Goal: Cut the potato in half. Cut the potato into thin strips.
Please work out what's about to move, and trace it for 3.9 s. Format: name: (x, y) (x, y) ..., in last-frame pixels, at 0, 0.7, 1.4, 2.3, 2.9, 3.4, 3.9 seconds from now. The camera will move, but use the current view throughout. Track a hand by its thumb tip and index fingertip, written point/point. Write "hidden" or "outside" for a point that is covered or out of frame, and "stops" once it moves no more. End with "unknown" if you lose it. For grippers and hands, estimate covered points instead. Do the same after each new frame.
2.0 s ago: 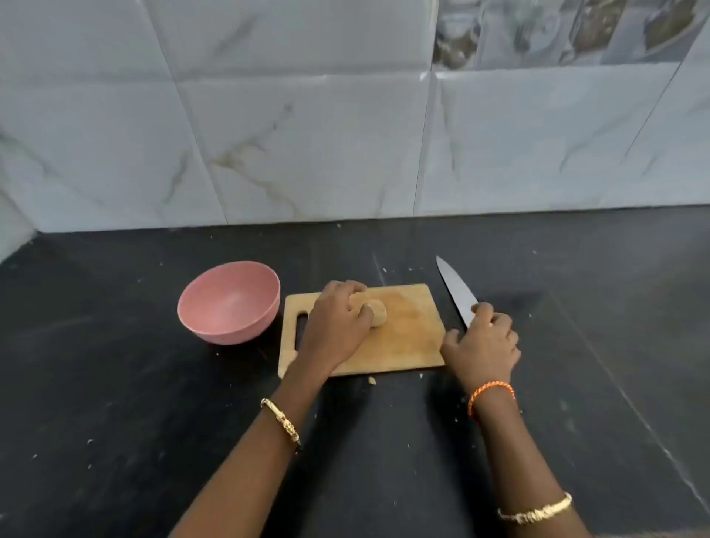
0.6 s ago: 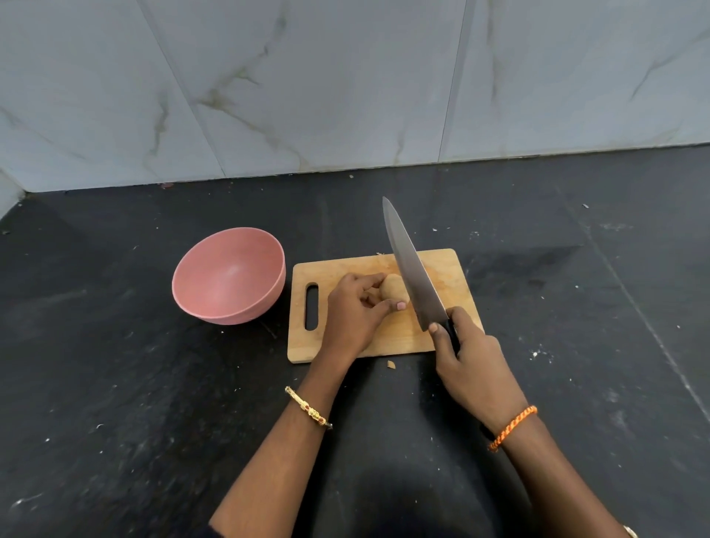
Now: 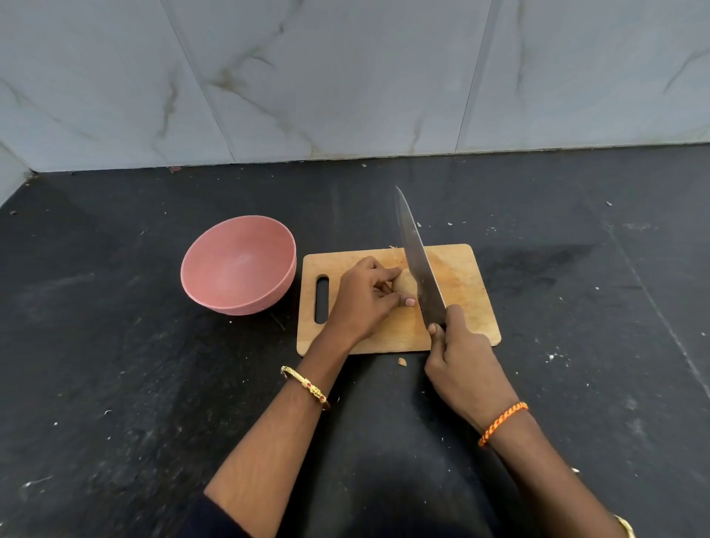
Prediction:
large kitchen knife: (423, 277) (408, 295) (464, 249) (459, 259) (490, 255) (437, 284) (426, 274)
potato piece: (405, 285) (396, 283) (368, 295) (340, 270) stops
potato piece: hidden (424, 286) (424, 286) (424, 286) (430, 274) (395, 291) (403, 291)
left hand: (416, 295)/(401, 262) (406, 294)/(398, 264) (379, 312)/(364, 274) (358, 281)/(326, 249) (455, 290)/(440, 259) (407, 299)/(400, 271) (408, 300)/(399, 273)
right hand: (430, 323)/(437, 331) (417, 358)/(421, 339) (464, 298)/(474, 313) (455, 305)/(464, 322) (479, 302)/(486, 316) (453, 310)/(448, 335) (440, 300)/(434, 325)

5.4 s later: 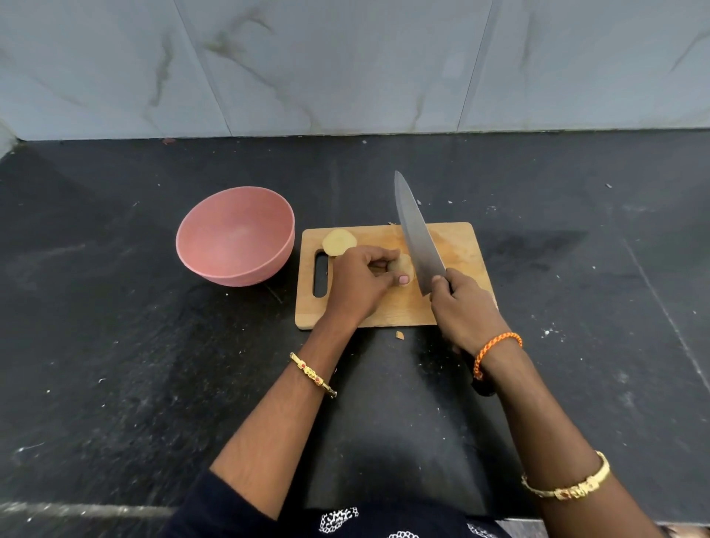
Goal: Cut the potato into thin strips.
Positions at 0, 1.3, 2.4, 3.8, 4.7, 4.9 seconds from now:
large kitchen knife: (423, 250) (423, 254) (419, 250) (430, 256) (414, 273) (426, 301)
right hand: (437, 273)/(428, 295) (440, 278)/(431, 299) (437, 272)/(431, 293) (451, 282)/(448, 309) (427, 309)/(433, 322) (448, 338)/(450, 355)

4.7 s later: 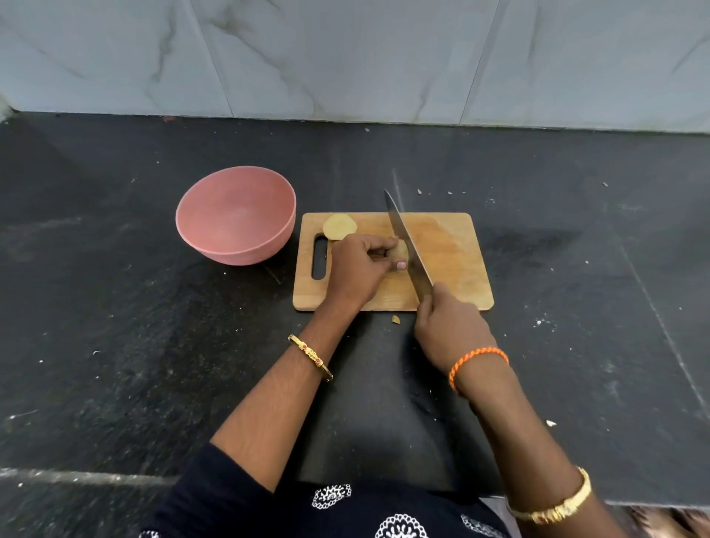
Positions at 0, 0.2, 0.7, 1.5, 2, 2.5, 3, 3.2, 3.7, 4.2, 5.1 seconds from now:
large kitchen knife: (413, 257) (424, 285) (420, 249) (409, 247) (442, 273) (414, 245) (411, 264) (422, 286) (415, 252) (408, 243) (427, 294)
right hand: (424, 293)/(429, 306) (444, 322)/(445, 338) (439, 276)/(435, 300) (425, 274)/(424, 284) (463, 307)/(462, 335) (435, 274)/(431, 296) (424, 296)/(428, 313) (441, 323)/(443, 344) (436, 288)/(438, 311) (429, 278)/(428, 299) (448, 327)/(450, 350)

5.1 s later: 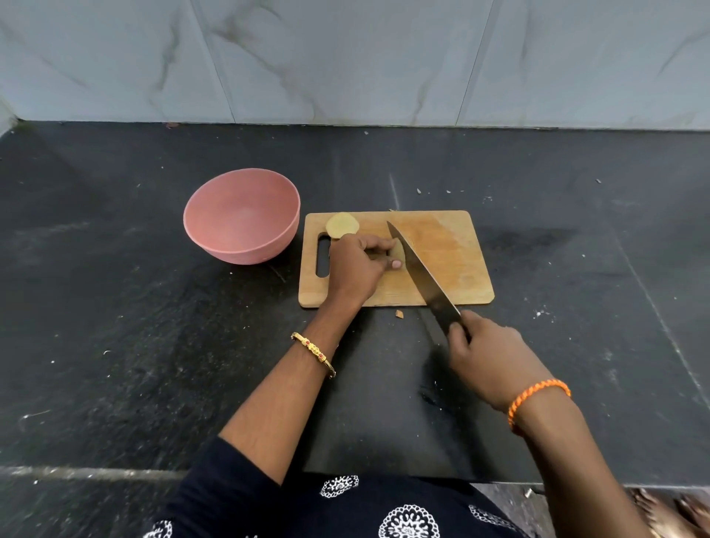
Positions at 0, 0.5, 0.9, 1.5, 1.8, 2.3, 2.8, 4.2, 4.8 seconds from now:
large kitchen knife: (429, 288) (415, 255) (407, 245) (411, 265) (435, 307) (419, 271) (408, 251) (435, 310) (413, 268)
left hand: (397, 258)/(390, 238) (400, 261)/(390, 240) (399, 262)/(391, 242) (397, 262)/(390, 242) (400, 263)/(387, 240) (404, 262)/(373, 225) (402, 261)/(371, 228) (393, 257)/(374, 231) (395, 257)/(376, 236)
right hand: (451, 320)/(454, 342) (438, 294)/(440, 314) (429, 280)/(433, 298) (428, 297)/(432, 313) (460, 343)/(458, 363) (443, 309)/(447, 330) (430, 291)/(435, 311) (460, 345)/(456, 366) (433, 305)/(438, 326)

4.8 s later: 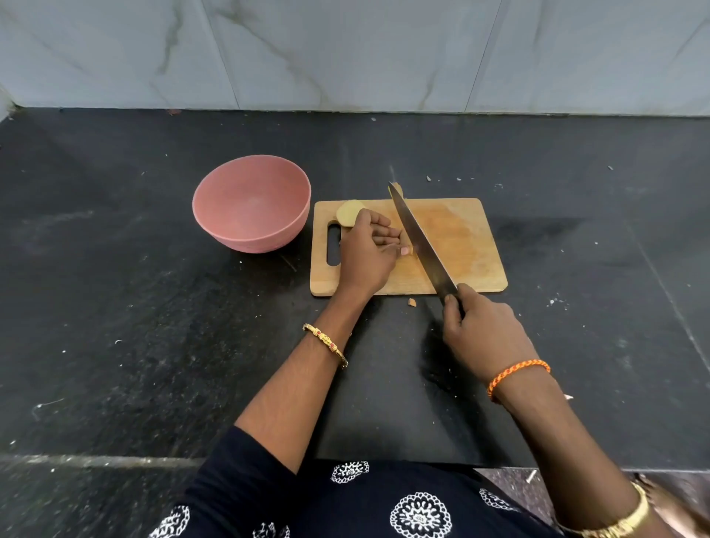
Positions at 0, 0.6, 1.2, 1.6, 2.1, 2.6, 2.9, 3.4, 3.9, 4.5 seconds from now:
large kitchen knife: (427, 255) (430, 248) (439, 253) (431, 249) (452, 295) (437, 264) (437, 277) (464, 282) (438, 265) (438, 266)
left hand: (407, 245)/(388, 224) (401, 246)/(388, 226) (420, 245)/(408, 226) (410, 244)/(405, 227) (411, 245)/(405, 225) (409, 245)/(402, 227) (407, 244)/(402, 228) (408, 249)/(402, 231) stops
right hand: (448, 293)/(453, 313) (452, 287)/(458, 308) (460, 288)/(459, 309) (449, 281)/(446, 300) (473, 330)/(473, 359) (459, 296)/(459, 322) (453, 310)/(451, 328) (490, 319)/(484, 346) (457, 295)/(458, 318) (457, 293)/(456, 317)

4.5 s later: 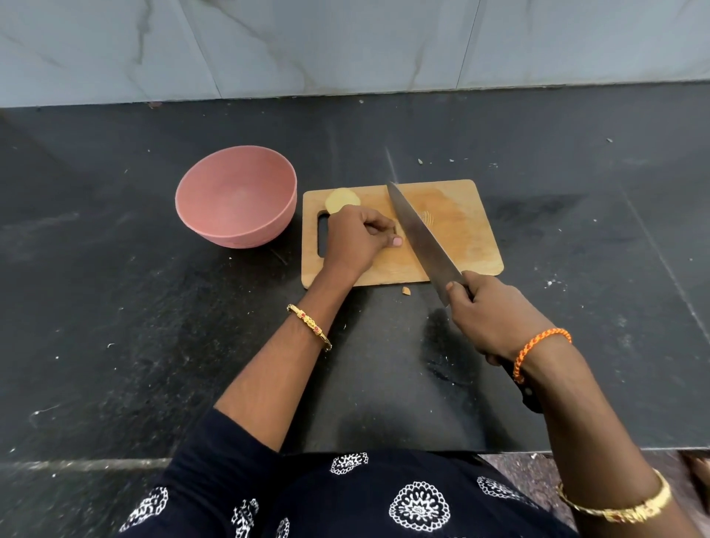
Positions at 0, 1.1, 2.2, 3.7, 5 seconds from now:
large kitchen knife: (430, 253) (446, 247) (422, 249) (494, 209) (475, 250)
potato piece: (399, 231) (405, 230) (396, 239) (419, 228) (428, 234)
left hand: (400, 237)/(392, 221) (403, 228)/(408, 213) (403, 247)/(390, 227) (407, 222)/(446, 224) (432, 228)/(424, 229)
right hand: (450, 280)/(450, 304) (463, 276)/(466, 306) (438, 276)/(445, 303) (492, 245)/(501, 281) (492, 281)/(496, 310)

